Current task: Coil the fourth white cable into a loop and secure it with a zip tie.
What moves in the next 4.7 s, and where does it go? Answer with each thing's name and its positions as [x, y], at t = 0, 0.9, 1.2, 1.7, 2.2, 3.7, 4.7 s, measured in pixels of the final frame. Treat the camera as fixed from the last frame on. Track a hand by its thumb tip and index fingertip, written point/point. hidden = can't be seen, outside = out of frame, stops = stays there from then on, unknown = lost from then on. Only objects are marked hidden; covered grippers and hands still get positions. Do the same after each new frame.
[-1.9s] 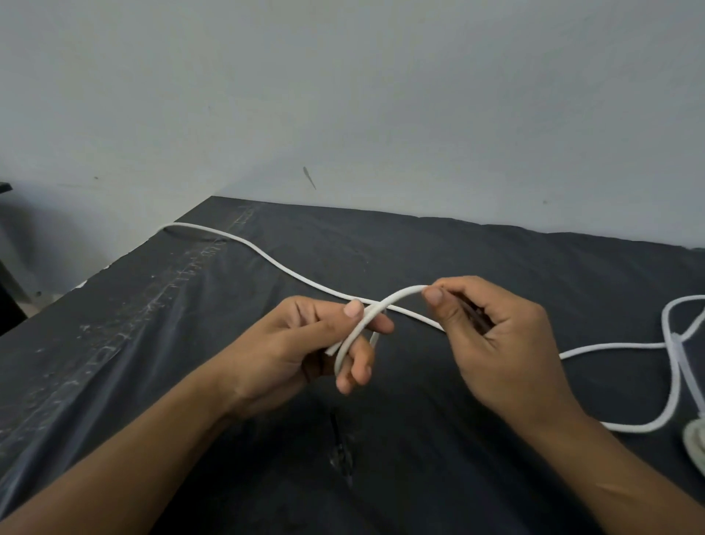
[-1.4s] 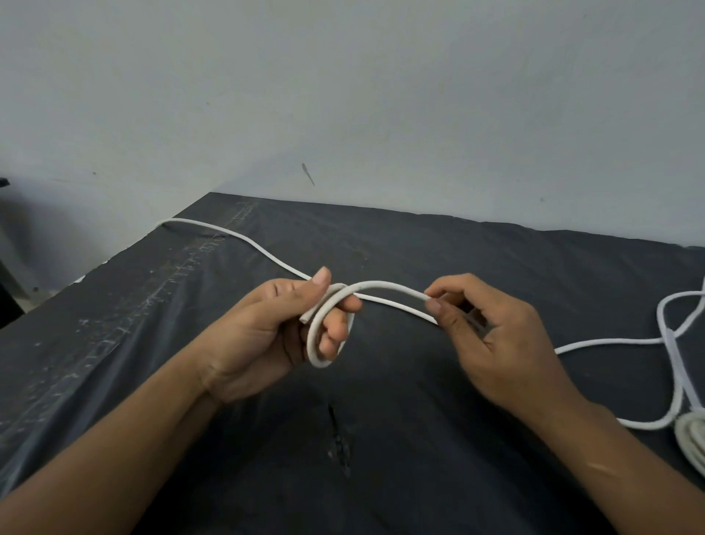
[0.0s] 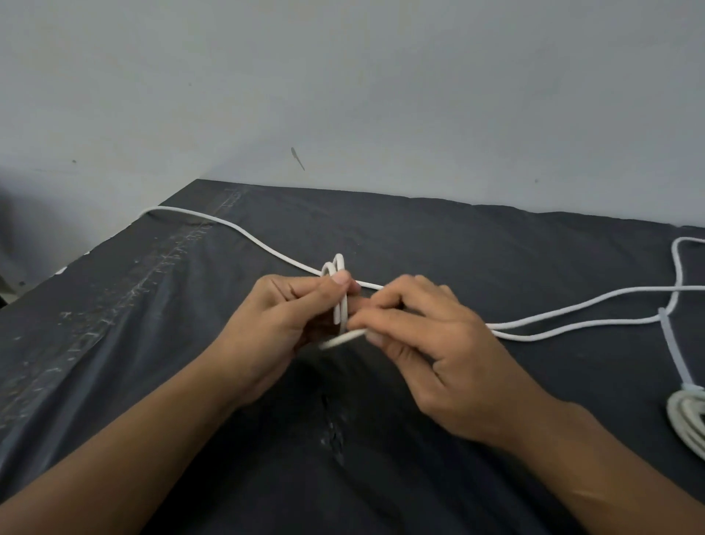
long white cable: [339, 292] [373, 289] [311, 257] [346, 296] [341, 306] [378, 311] [309, 261]
left hand: [342, 279]/[366, 301] [341, 270]/[375, 291] [278, 225]/[308, 226] [349, 275]/[371, 311] [356, 286]/[367, 309] [375, 298]/[383, 351] [282, 229]/[318, 249]
right hand: [374, 329]/[351, 320] [418, 294]/[406, 294] [406, 327]/[385, 305] [376, 319]/[376, 320] [373, 328]/[362, 326] [400, 300]/[398, 293] [398, 328]/[382, 321]

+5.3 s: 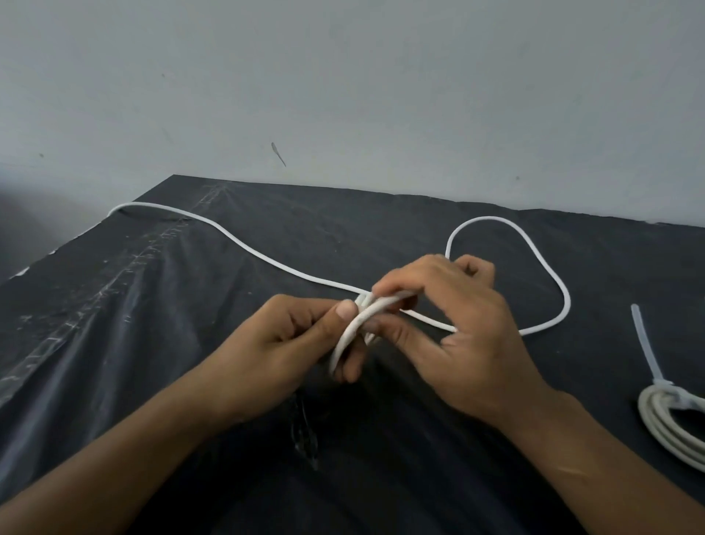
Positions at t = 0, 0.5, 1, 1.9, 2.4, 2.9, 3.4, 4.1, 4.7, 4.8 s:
long white cable: [357, 324] [347, 296] [278, 252] [364, 347] [369, 341] [292, 259] [289, 266] [369, 327] [319, 281] [321, 280]
left hand: [351, 298]/[361, 365] [301, 246]/[354, 273] [240, 219]/[281, 232] [354, 290]/[360, 367] [341, 291]/[371, 325] [246, 218]/[271, 235] [283, 243]/[310, 264] [361, 309]/[370, 347] [278, 234]/[316, 258] [280, 237]/[312, 260]
right hand: [368, 309]/[376, 295] [422, 280]/[429, 289] [377, 334]/[362, 323] [386, 303]/[398, 295] [409, 276]/[394, 280] [429, 283]/[436, 290] [368, 345]/[345, 334] [392, 281]/[387, 264] [497, 241]/[506, 237] [494, 239]/[503, 246]

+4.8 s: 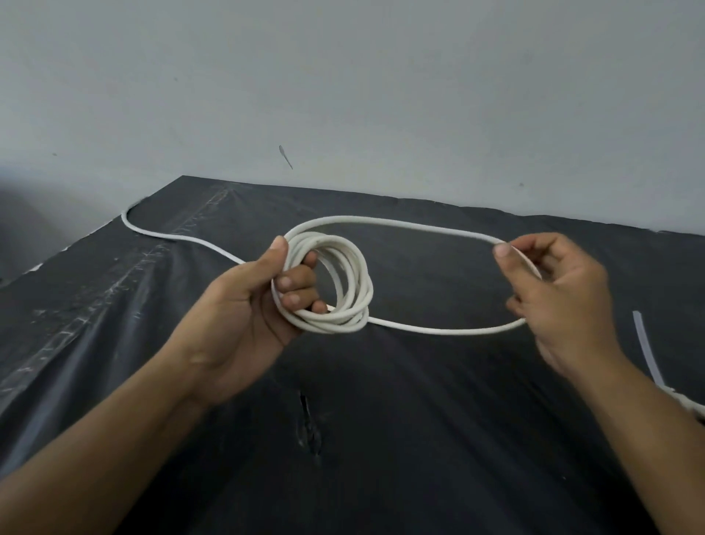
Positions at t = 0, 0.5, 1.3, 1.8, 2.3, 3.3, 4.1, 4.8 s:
long white cable: [327, 280] [316, 282] [390, 343] [336, 279] [304, 270] [392, 356] [275, 253] [373, 304]
left hand: [289, 237]/[319, 261] [309, 253]/[325, 285] [369, 300]/[418, 330] [296, 230]/[338, 251] [276, 252]/[307, 239] [381, 330]/[407, 353] [250, 228]/[272, 227] [367, 303]/[383, 317]
right hand: [498, 244]/[507, 251] [347, 352]/[334, 346] [418, 281]/[425, 289] [478, 253]/[481, 263] [371, 362]/[347, 345] [425, 275]/[438, 275] [382, 351]/[376, 349] [378, 307]/[404, 288]

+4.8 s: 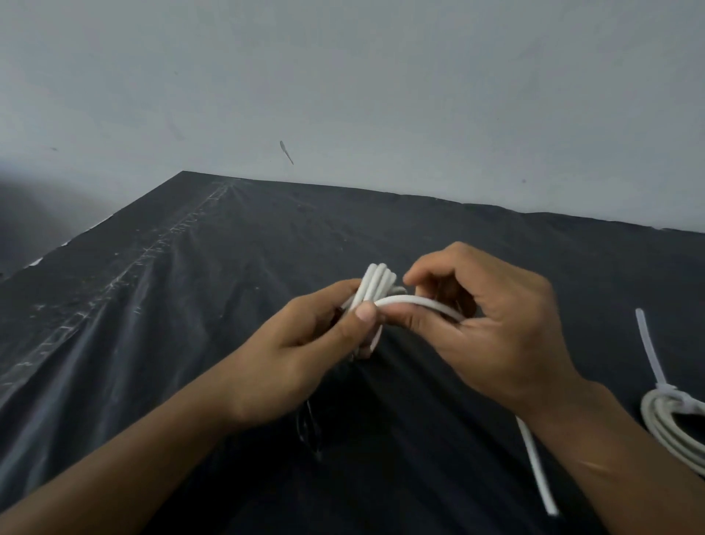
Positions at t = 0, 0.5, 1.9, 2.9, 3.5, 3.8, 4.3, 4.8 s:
long white cable: [374, 300] [370, 319] [319, 267] [327, 267] [335, 260] [334, 269] [368, 272] [413, 370]
left hand: [369, 298]/[385, 313] [355, 280]/[388, 306] [261, 229]/[312, 229] [269, 226]/[329, 236] [273, 228]/[328, 228] [281, 244]/[333, 245] [326, 264]/[360, 262] [408, 311]/[441, 290]
right hand: [380, 303]/[406, 284] [414, 280]/[422, 270] [370, 310]/[362, 278] [367, 302]/[367, 299] [359, 295]/[369, 240] [377, 285]/[370, 266] [411, 261]/[402, 250] [413, 272]/[425, 299]

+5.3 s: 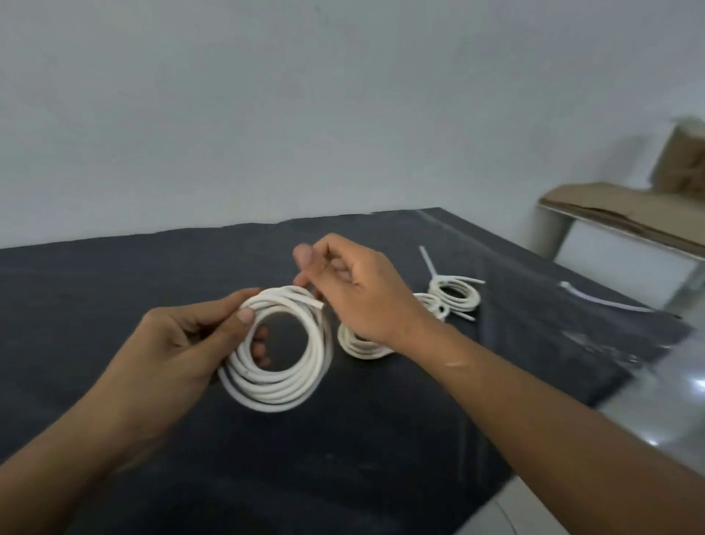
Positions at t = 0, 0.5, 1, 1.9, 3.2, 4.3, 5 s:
long white cable: [277, 349] [416, 346] [440, 336] [106, 358] [126, 391] [123, 395] [144, 386]
white zip tie: [604, 301] [624, 306] [542, 305] outside [52, 335] [56, 340] [66, 319]
left hand: [247, 322]/[268, 295] [393, 313]/[412, 296] [412, 301]/[435, 288] [73, 328]/[101, 304] [112, 349]/[144, 316] [108, 353]/[138, 304] [138, 335]/[165, 319]
right hand: [296, 250]/[308, 277] [557, 292]/[561, 280] [570, 283]/[572, 286] [99, 316]/[98, 314] [124, 326]/[115, 307] [132, 332]/[127, 326] [145, 306]/[142, 295]

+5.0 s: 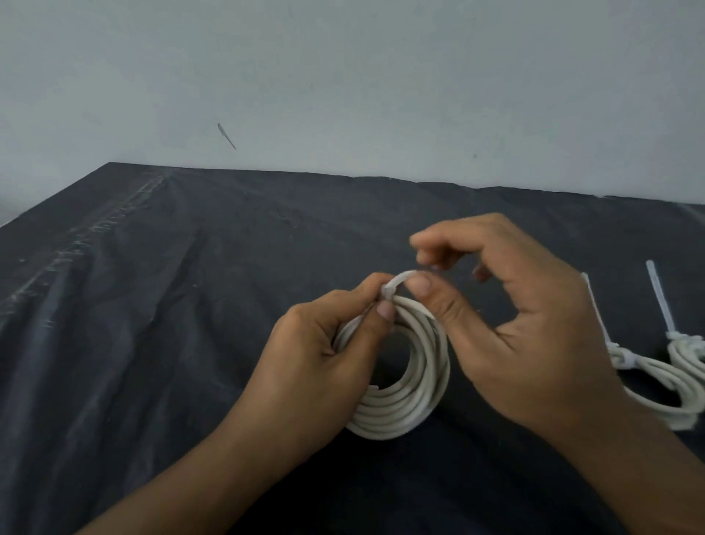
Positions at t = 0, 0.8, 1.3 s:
long white cable: [393, 370] [389, 343] [544, 385]
white zip tie: [392, 287] [374, 258] [509, 301]
left hand: [396, 305]/[425, 294] [369, 293]/[390, 256] [406, 349]/[414, 292]
right hand: [418, 274]/[414, 259] [405, 297]/[386, 265] [553, 327]/[532, 324]

